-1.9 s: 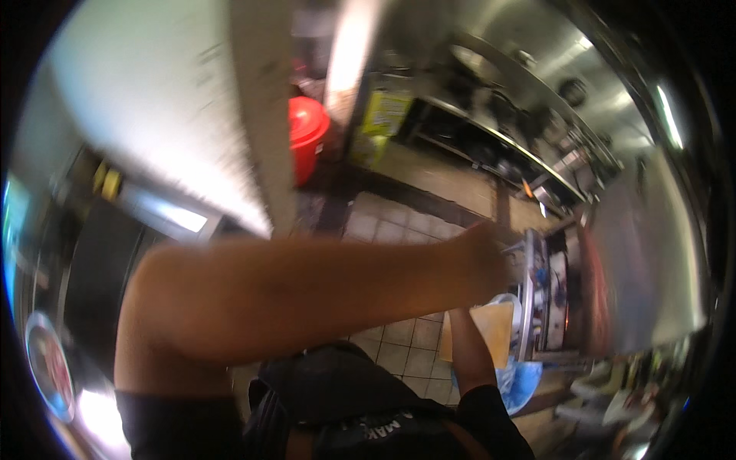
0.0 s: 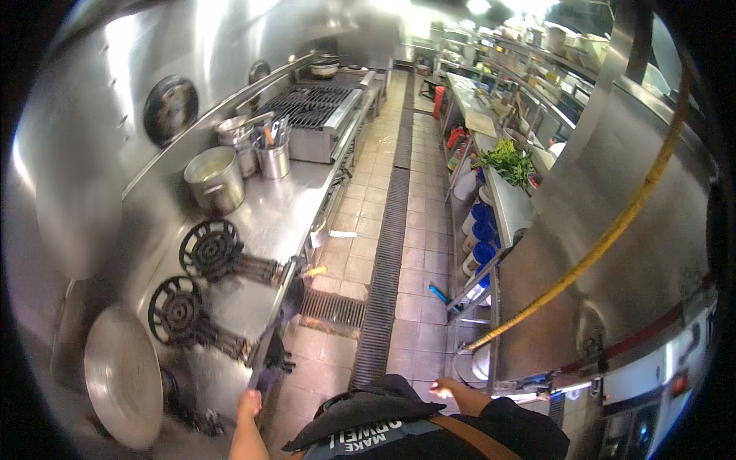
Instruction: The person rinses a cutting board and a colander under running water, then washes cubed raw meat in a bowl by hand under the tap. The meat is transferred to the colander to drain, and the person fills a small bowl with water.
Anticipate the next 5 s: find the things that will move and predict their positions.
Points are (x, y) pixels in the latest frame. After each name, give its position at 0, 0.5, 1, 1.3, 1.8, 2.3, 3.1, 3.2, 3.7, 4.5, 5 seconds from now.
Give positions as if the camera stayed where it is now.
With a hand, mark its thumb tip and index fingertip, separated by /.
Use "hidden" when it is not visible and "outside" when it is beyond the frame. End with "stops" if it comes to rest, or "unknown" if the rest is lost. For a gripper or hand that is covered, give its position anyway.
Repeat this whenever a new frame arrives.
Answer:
perforated steel skimmer: (231, 124) (231, 124) (231, 124) (231, 124) (231, 124) (225, 121) (285, 89) (287, 90) (291, 95) (302, 92) (306, 84)
wire spider strainer: hidden hidden hidden hidden hidden hidden (231, 129) (228, 129) (229, 126) (233, 112) (234, 88)
conical steel strainer: hidden hidden hidden hidden hidden hidden (230, 136) (227, 135) (229, 134) (232, 120) (229, 95)
left hand: (259, 395)/(259, 401) (285, 316)/(284, 319) (310, 232)/(307, 238) (303, 160)/(303, 161) (226, 132)/(226, 141) (212, 143)/(212, 150) (218, 138)/(214, 145) (212, 136)/(207, 142) (230, 141)/(228, 153) (231, 126)/(234, 132) (236, 106)/(232, 112)
right hand: (428, 392)/(435, 395) (389, 304)/(394, 307) (422, 261)/(426, 265) (421, 232)/(424, 236) (348, 128)/(346, 130) (259, 117)/(258, 124) (302, 108)/(302, 109) (304, 109)/(304, 110) (310, 111)/(308, 113) (320, 107)/(319, 108) (321, 101)/(321, 102)

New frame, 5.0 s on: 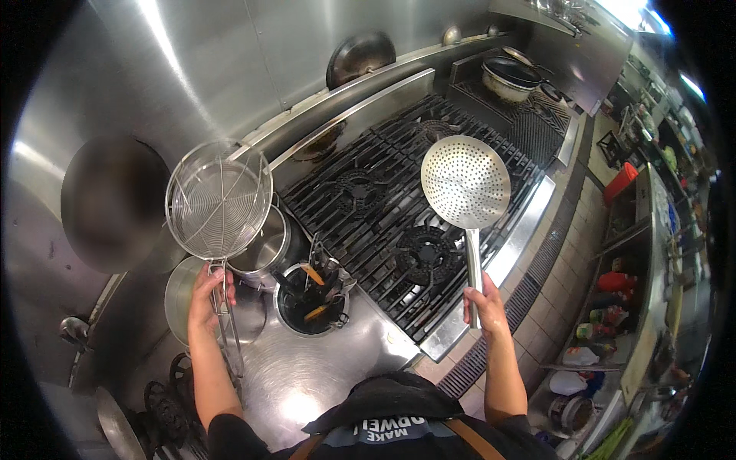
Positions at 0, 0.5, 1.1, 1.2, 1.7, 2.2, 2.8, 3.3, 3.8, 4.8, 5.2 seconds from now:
perforated steel skimmer: (466, 184) (438, 185) (435, 168) (442, 169) (438, 169) (438, 169) (438, 169) (438, 169) (438, 169) hidden hidden
wire spider strainer: (219, 201) (383, 163) (382, 158) (383, 157) (383, 157) (383, 157) hidden hidden hidden hidden hidden
conical steel strainer: (220, 205) (364, 167) (356, 168) (359, 171) (359, 171) (359, 171) (359, 171) (359, 171) (359, 171) hidden hidden
steel pot with black handle: (265, 244) (265, 244) (265, 244) (265, 244) (265, 244) (275, 250) (239, 252) (238, 440) outside hidden hidden
left hand: (219, 273)/(221, 262) (382, 218)/(358, 216) (400, 212)/(378, 206) (369, 215)/(356, 214) (240, 289)/(247, 293) (257, 284)/(266, 294) (236, 310)/(242, 310) outside outside unknown
right hand: (468, 290)/(469, 272) (446, 261)/(447, 255) (459, 236)/(466, 221) (467, 236)/(475, 221) (332, 223)/(331, 217) (275, 212)/(280, 206) (224, 196)/(232, 191) (177, 443)/(168, 429) outside outside outside

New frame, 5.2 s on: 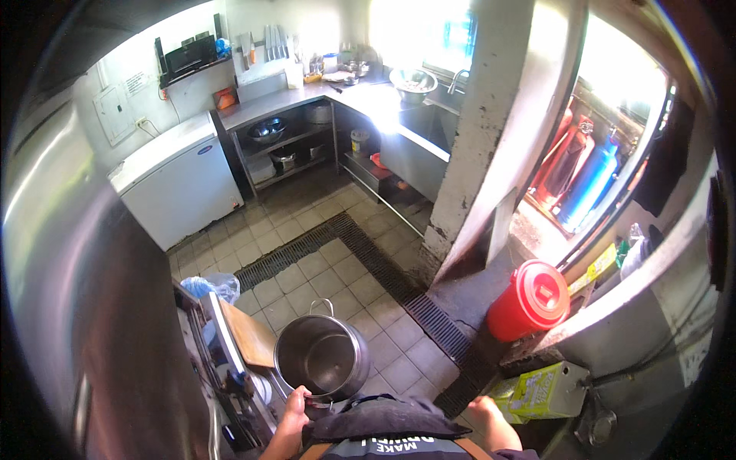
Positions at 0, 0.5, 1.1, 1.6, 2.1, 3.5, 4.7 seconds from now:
steel pot with black handle: (322, 358) (290, 258) (342, 111) (439, 99) (441, 151) hidden hidden
left hand: (306, 391)/(307, 396) (287, 269)/(291, 272) (317, 126)/(321, 125) (424, 96)/(423, 97) (430, 147)/(424, 150) (277, 144)/(279, 148) (286, 147)/(288, 149)
right hand: (469, 406)/(472, 406) (434, 288)/(436, 289) (387, 97)/(387, 94) (458, 105)/(470, 112) (463, 151)/(461, 159) (325, 124)/(326, 125) (287, 119)/(286, 122)

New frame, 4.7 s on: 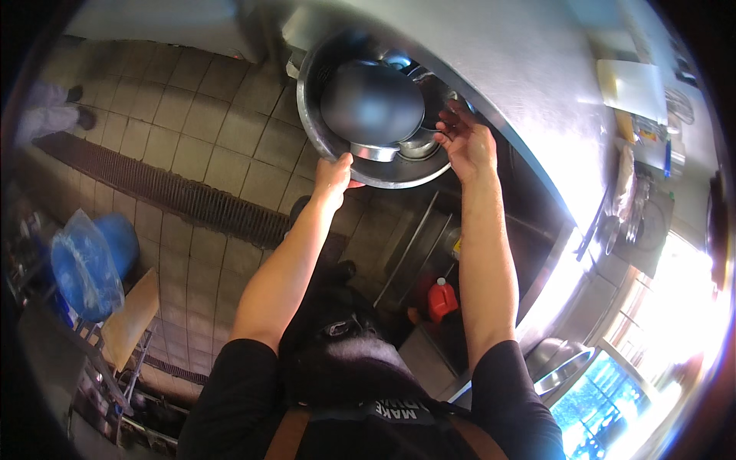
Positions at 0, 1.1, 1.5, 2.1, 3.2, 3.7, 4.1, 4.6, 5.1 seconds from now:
large steel basin holding bowls: (377, 112) (405, 110) (431, 109) hidden (494, 197) stops
small steel bowl: hidden (419, 201) (427, 319) (446, 420) (492, 396) stops
faucet handle: hidden hidden hidden hidden (504, 390) (506, 405) (506, 405) hidden hidden
left hand: (352, 153)/(353, 154) (351, 124)/(352, 127) (366, 74)/(360, 79) (451, 402)/(444, 393) (506, 396)/(499, 385) (508, 396)/(498, 386) (497, 385)/(495, 374) (483, 365)/(472, 355) (484, 367)/(473, 360)
right hand: (464, 111)/(450, 104) (438, 208)/(454, 207) (414, 339)/(420, 339) (434, 444)/(449, 441) (504, 387)/(499, 385) (493, 406)/(494, 396) stops

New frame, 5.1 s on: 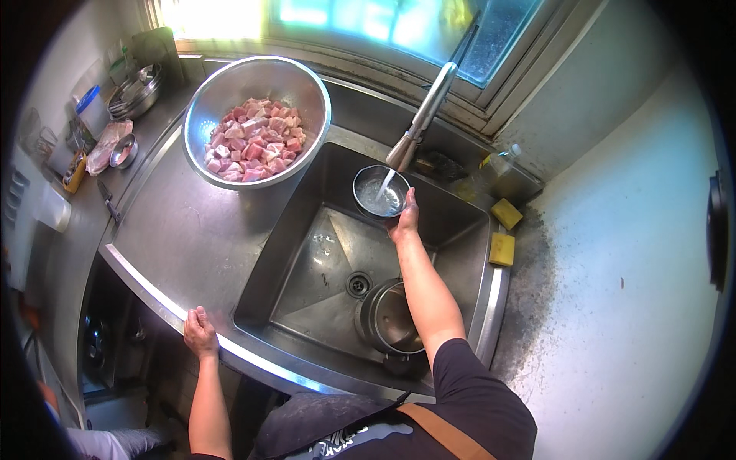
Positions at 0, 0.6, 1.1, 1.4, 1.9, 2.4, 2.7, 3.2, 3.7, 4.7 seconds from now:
steel pot with black handle: (390, 317) (390, 317) (390, 317) (390, 317) (391, 314) (364, 291) stops
small steel bowl: (381, 191) (380, 189) (377, 189) (373, 187) (375, 182) (375, 193) (377, 193) (375, 192) (384, 208) (372, 208)
left hand: (199, 308)/(199, 319) (200, 307)/(200, 320) (199, 308)/(199, 320) (264, 305)/(263, 308) (370, 319)/(363, 296) (337, 299)/(324, 290) (308, 297)/(300, 290) (213, 331)/(213, 342) (223, 330)/(220, 338) (228, 328)/(223, 336)
right hand: (413, 188)/(393, 184) (412, 187)/(396, 181) (408, 186)/(392, 181) (405, 184)/(392, 180) (410, 178)/(393, 173) (409, 189)/(392, 185) (410, 191)/(395, 185) (409, 189)/(393, 184) (414, 200)/(398, 198) (389, 211)/(385, 206)

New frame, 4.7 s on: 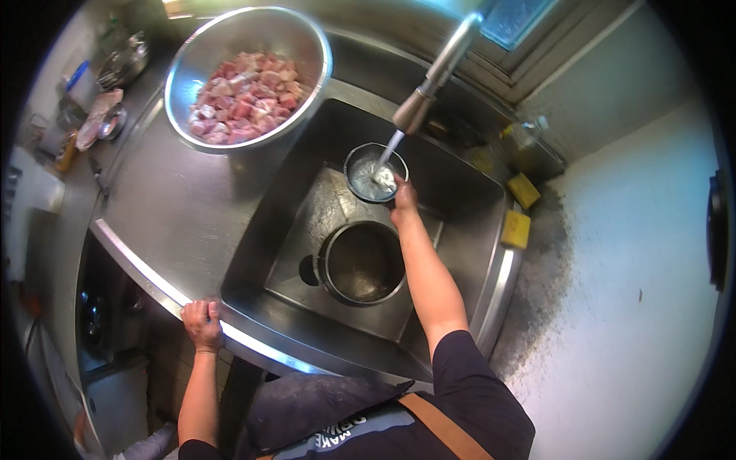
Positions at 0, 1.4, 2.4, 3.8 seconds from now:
left hand: (214, 303)/(210, 311) (219, 300)/(215, 308) (180, 271)/(182, 284) (182, 270)/(183, 286)
right hand: (395, 177)/(390, 171) (415, 155)/(391, 148) (412, 158)/(391, 152) (418, 160)/(397, 152)

